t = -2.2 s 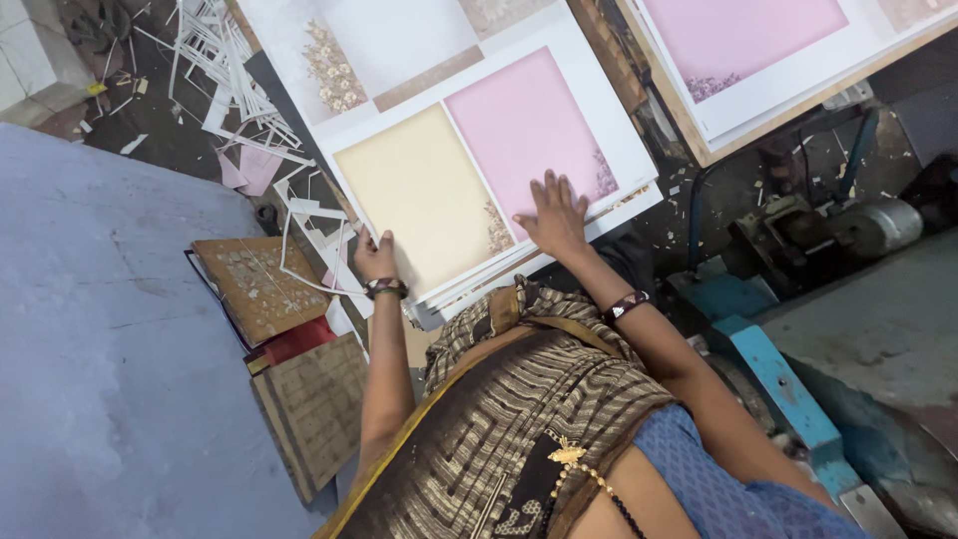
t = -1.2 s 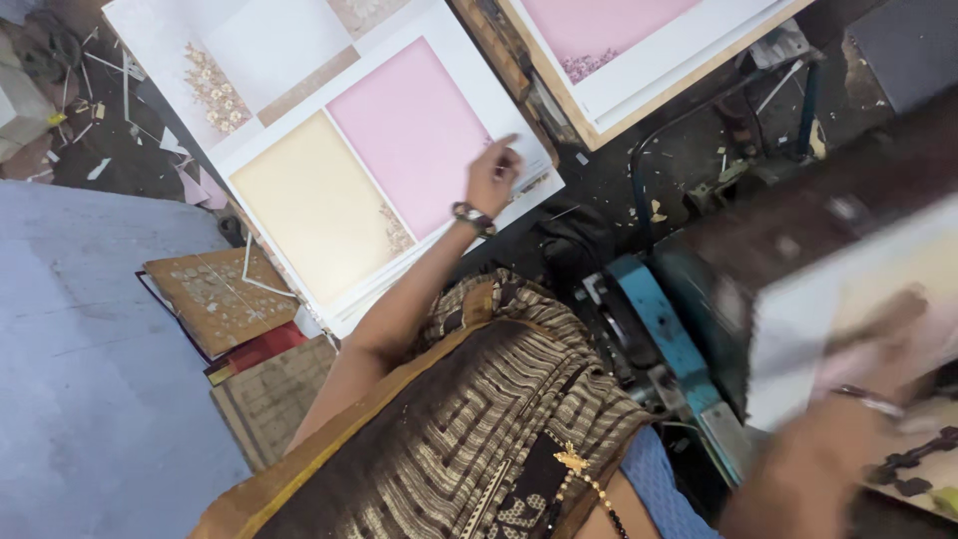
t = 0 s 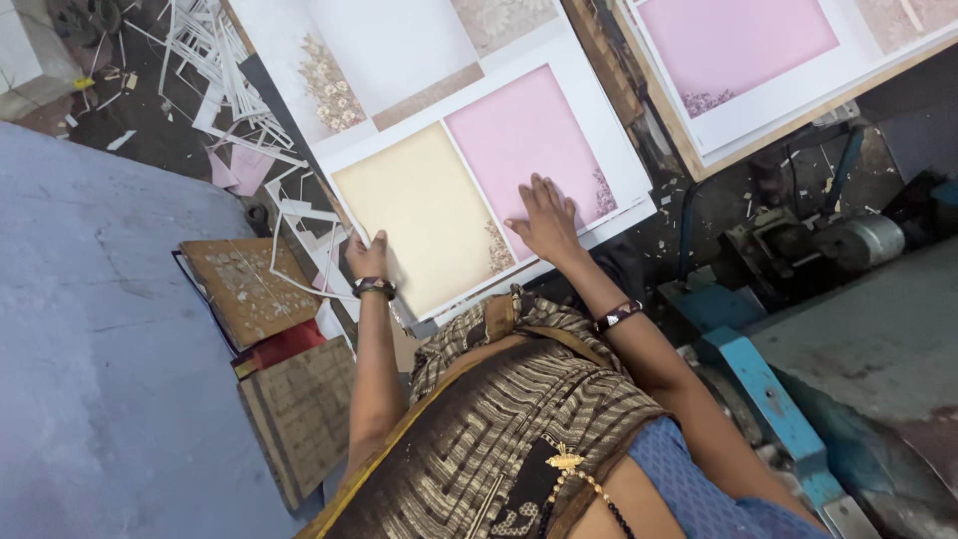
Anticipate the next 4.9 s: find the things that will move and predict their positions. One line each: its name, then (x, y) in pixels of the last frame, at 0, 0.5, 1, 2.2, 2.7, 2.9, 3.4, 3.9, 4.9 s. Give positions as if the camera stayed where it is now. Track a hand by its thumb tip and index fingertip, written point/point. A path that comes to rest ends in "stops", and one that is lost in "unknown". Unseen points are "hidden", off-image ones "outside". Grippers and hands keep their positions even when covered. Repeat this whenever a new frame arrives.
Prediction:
printed sheet with pink and cream panels: (771, 45) (771, 45) hidden hidden hidden hidden (923, 307) (691, 115) (427, 110)
printed sheet with pink and cream panels: hidden hidden hidden (764, 70) (764, 70) (764, 70) (764, 70) (764, 70) (888, 282)
left hand: (383, 220)/(369, 207) (369, 216)/(332, 202) (547, 171)/(551, 141) (364, 217)/(351, 202) (366, 216)/(324, 196) (366, 196)/(331, 173) (650, 197)/(655, 168) (522, 134)/(518, 92) (355, 210)/(328, 200)
right hand: (507, 219)/(522, 181) (845, 219)/(822, 205) unknown

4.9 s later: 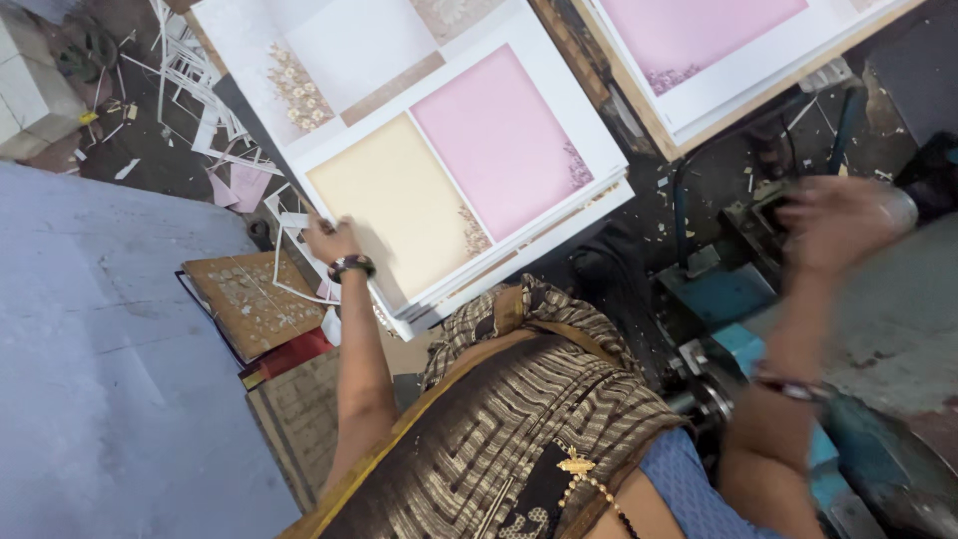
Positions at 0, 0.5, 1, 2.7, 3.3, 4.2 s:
printed sheet with pink and cream panels: (892, 238) (949, 313) (756, 141) (386, 113) (386, 113) hidden
printed sheet with pink and cream panels: (726, 33) (726, 33) (726, 33) (726, 33) (723, 89) (402, 110)
left hand: (343, 213)/(315, 205) (523, 153)/(514, 117) (637, 115)/(631, 76) (517, 170)/(511, 132) (559, 125)/(550, 91) (359, 219)/(343, 207)
right hand: (834, 189)/(832, 185) outside (633, 223)/(694, 195) unknown

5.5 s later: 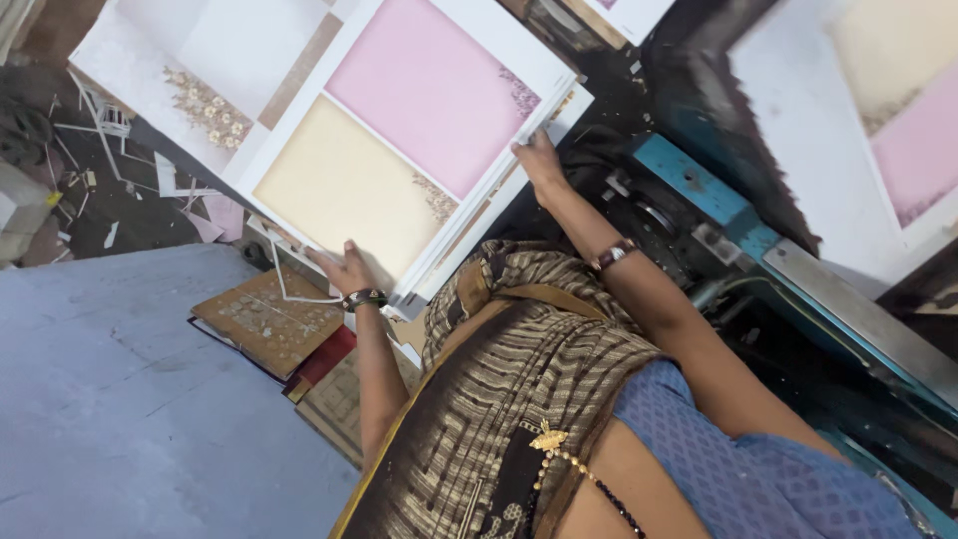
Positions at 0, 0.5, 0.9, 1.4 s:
left hand: (347, 232)/(295, 242) (328, 226)/(269, 234) (378, 148)/(331, 123) (523, 129)/(525, 100)
right hand: (506, 143)/(517, 116) (526, 150)/(527, 147) (826, 92)/(775, 115) outside

